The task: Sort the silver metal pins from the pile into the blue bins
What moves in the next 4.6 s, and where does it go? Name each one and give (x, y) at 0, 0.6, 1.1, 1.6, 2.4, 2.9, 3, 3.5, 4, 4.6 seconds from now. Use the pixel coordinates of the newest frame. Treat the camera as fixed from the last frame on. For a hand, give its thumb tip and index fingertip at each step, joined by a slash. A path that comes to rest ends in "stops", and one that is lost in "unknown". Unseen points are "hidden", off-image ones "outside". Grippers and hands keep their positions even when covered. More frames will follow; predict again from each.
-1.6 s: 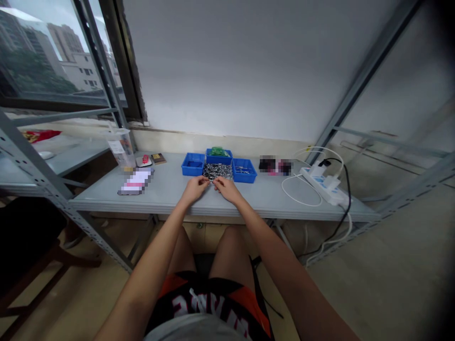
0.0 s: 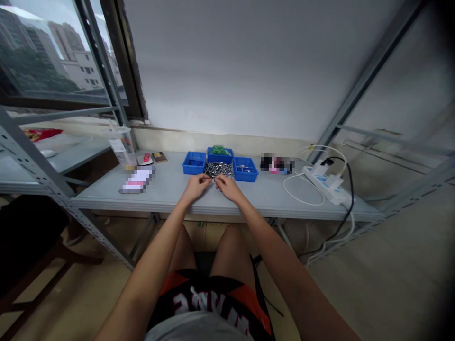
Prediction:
small bunch of metal pins: (206, 179) (205, 180) (206, 180) (206, 181) (206, 181) (206, 181) (207, 180) (190, 160) hidden hidden
left hand: (211, 180)/(211, 181) (210, 180)/(211, 182) (212, 182)/(212, 181) (212, 182)/(212, 181) (211, 182)/(212, 181) (211, 182)/(211, 184) (211, 182)/(212, 183) (193, 160)/(193, 158) (206, 179)/(204, 179) (207, 177)/(208, 177)

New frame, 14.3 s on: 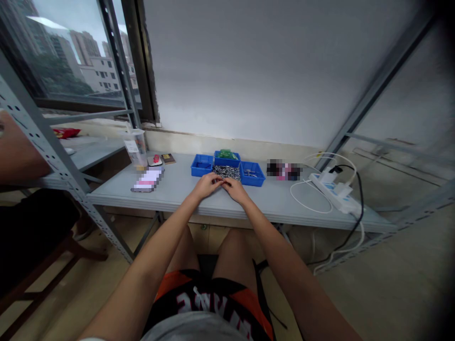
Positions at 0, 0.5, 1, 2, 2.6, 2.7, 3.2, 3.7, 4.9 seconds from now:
left hand: (223, 182)/(224, 181) (223, 182)/(224, 182) (219, 182)/(221, 180) (211, 166)/(209, 165) (212, 180)/(212, 179) (211, 180)/(211, 180) (210, 180)/(209, 180) (210, 178)/(210, 178) (218, 182)/(221, 181)

